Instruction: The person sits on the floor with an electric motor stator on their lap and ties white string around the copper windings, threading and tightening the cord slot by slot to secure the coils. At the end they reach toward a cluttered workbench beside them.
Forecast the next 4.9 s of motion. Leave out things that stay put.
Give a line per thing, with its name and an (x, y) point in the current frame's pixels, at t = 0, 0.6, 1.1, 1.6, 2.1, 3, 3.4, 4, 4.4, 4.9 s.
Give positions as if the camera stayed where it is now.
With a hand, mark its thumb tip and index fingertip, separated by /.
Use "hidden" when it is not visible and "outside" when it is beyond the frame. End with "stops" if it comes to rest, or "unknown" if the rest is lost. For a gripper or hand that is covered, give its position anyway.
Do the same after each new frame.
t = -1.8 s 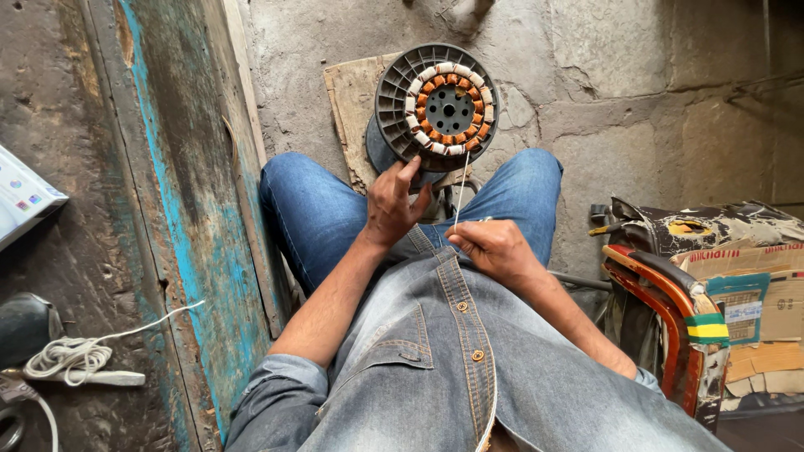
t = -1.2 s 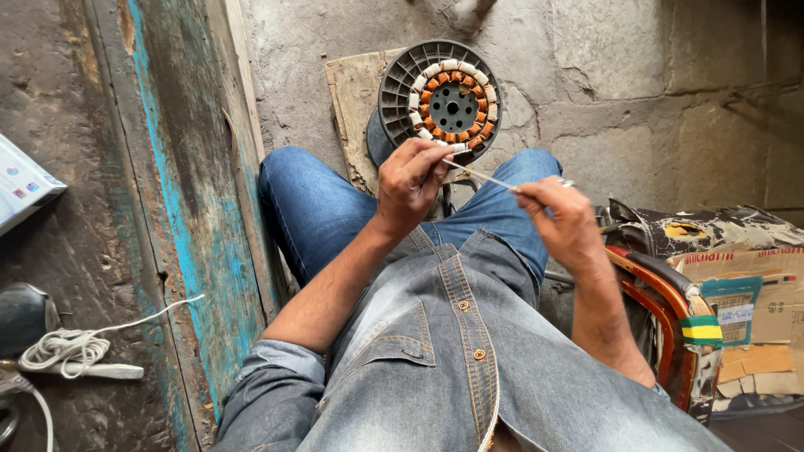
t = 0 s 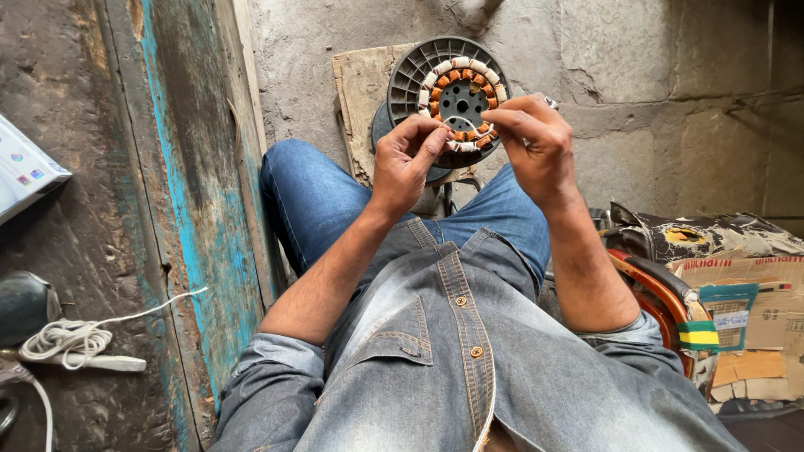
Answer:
white string piece: (470, 131) (472, 123) (467, 125) (462, 125) (462, 127) (460, 119) (470, 110) (474, 146) (484, 182) (482, 164)
left hand: (442, 132)/(448, 133) (439, 122)/(445, 123) (432, 123)/(438, 124) (429, 122)/(437, 123) (425, 121)/(433, 124) (453, 129)/(453, 104) (451, 110)/(451, 107) (455, 106)/(452, 77) (458, 122)/(459, 119) (477, 151)/(477, 144)
right hand: (496, 122)/(489, 112) (503, 116)/(493, 109) (501, 119)/(488, 112) (491, 117)/(478, 110) (490, 125)/(477, 117) (467, 129)/(470, 122) (487, 136)/(491, 147) (495, 205)/(492, 216) (534, 253)/(538, 254) (527, 213)/(536, 197)

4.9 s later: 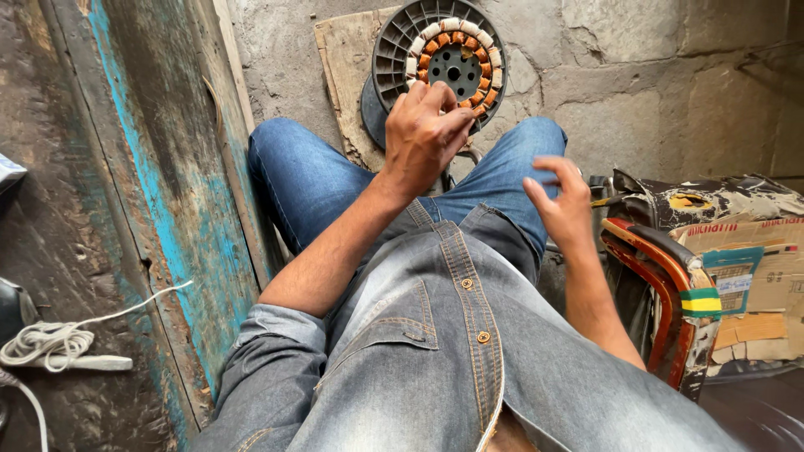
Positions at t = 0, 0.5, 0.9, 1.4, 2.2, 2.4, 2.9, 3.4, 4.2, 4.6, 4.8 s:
white string piece: (477, 136) (478, 128) (476, 135) (474, 126) (511, 129) (502, 116) (492, 100) (494, 65) (478, 81) stops
left hand: (472, 122)/(472, 115) (470, 122)/(468, 112) (466, 123)/(467, 112) (466, 118)/(465, 113) (477, 92)/(483, 81) (472, 77)/(475, 68) (459, 78)/(465, 79) (451, 72)/(457, 74) (461, 90)/(462, 80) stops
right hand: (527, 184)/(536, 167) (487, 151)/(483, 143) (484, 168)/(483, 175) (504, 139)/(501, 162) (541, 165)/(528, 167) (523, 153)/(517, 145) (517, 123)/(518, 112) (508, 90)/(511, 81) (481, 74)/(477, 61) (481, 74)/(475, 68) (478, 76)/(474, 68)

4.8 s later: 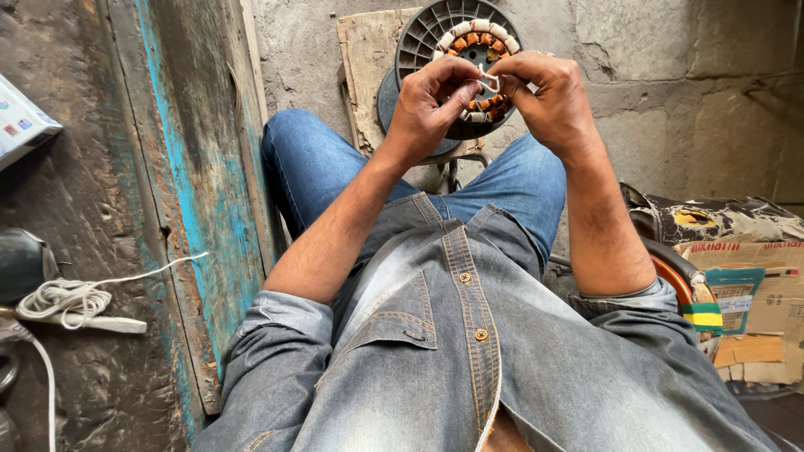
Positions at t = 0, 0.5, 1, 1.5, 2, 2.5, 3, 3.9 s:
white string piece: (491, 83) (487, 87) (493, 82) (484, 76) (485, 97) (487, 156) (503, 166) (517, 158)
left hand: (476, 88)/(479, 78) (470, 86)/(476, 78) (469, 89)/(474, 82) (467, 74)/(470, 71) (469, 57)/(468, 39) (486, 83)/(482, 82) (488, 124)/(487, 114) (481, 125)/(485, 117)
right hand: (495, 79)/(491, 70) (499, 84)/(490, 75) (484, 101)/(482, 92) (495, 97)/(502, 83) (492, 135)/(497, 142) (511, 226)/(515, 225) (525, 243)/(529, 241) (592, 265)/(594, 261)

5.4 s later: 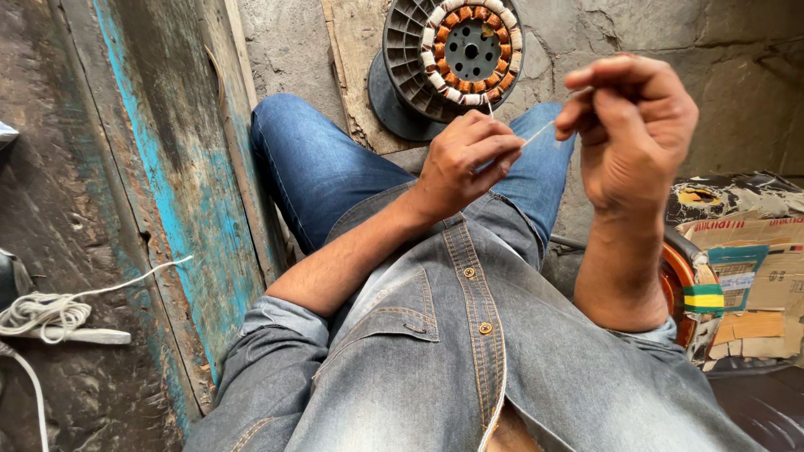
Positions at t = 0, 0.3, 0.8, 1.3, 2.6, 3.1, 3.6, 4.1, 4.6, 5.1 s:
white string piece: (528, 141) (486, 103) (502, 108) (501, 114) (502, 101) (482, 95) (480, 96) (487, 74) (481, 100) (485, 103)
left hand: (517, 154)/(521, 139) (484, 119)/(479, 101) (487, 91)/(495, 75) (486, 98)/(497, 59) (458, 112)/(452, 81) (475, 98)/(469, 85) (469, 101)/(465, 91) (483, 79)/(482, 56) (479, 111)/(469, 118) (484, 123)/(472, 132)
right hand: (604, 88)/(598, 79) (530, 85)/(527, 77) (512, 89)/(518, 85) (521, 83)/(516, 83) (518, 74)/(506, 80) (508, 75)/(499, 65) (499, 80)/(492, 71) (498, 75)/(491, 64) (488, 80)/(486, 77) (486, 80)/(486, 63)

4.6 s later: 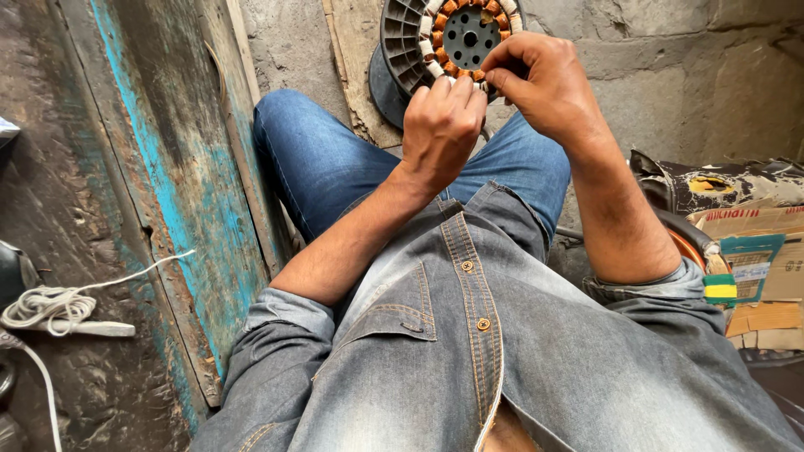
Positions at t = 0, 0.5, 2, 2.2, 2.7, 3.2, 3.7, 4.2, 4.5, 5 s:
white string piece: (484, 90) (487, 93) (497, 102) (497, 110) (485, 126) (487, 122) (477, 126) (458, 127) (456, 129) (453, 122)
left hand: (481, 101)/(471, 109) (487, 113)/(475, 123) (484, 201)/(478, 198) (494, 157)/(486, 142) (484, 100)/(487, 83) (482, 101)/(492, 90) (477, 98)/(454, 47) (447, 88)/(438, 52) (451, 87)/(436, 61) (459, 89)/(437, 45)
right hand: (490, 70)/(488, 66) (488, 70)/(488, 52) (501, 123)/(502, 113) (502, 125)/(495, 123) (487, 145)/(480, 143) (486, 157)/(481, 152) (472, 168)/(466, 160) (455, 171)/(451, 158) (458, 176)/(453, 175) (476, 152)/(464, 154)

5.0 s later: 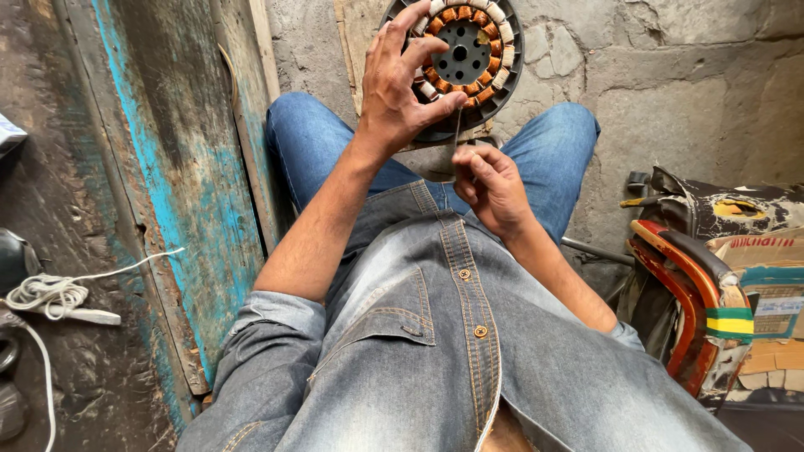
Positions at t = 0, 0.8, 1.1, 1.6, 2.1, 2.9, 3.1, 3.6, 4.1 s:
copper-wound motor stator: (460, 53) (452, 68) (457, 63) (461, 63) (459, 56) (457, 51) stops
left hand: (462, 97)/(440, 53) (450, 118)/(432, 59) (456, 118)/(437, 43) (459, 115)/(441, 41) (458, 114)/(432, 21) (457, 102)/(429, 22) (456, 108)/(427, 32) (453, 111)/(427, 38) (477, 134)/(469, 95)
right hand: (479, 161)/(467, 162) (453, 165)/(447, 170) (472, 149)/(466, 156) (465, 143)/(479, 137) (458, 161)/(456, 162) (462, 166)/(463, 165) (457, 171)/(461, 177) (455, 169)/(456, 174) (482, 172)/(477, 163)

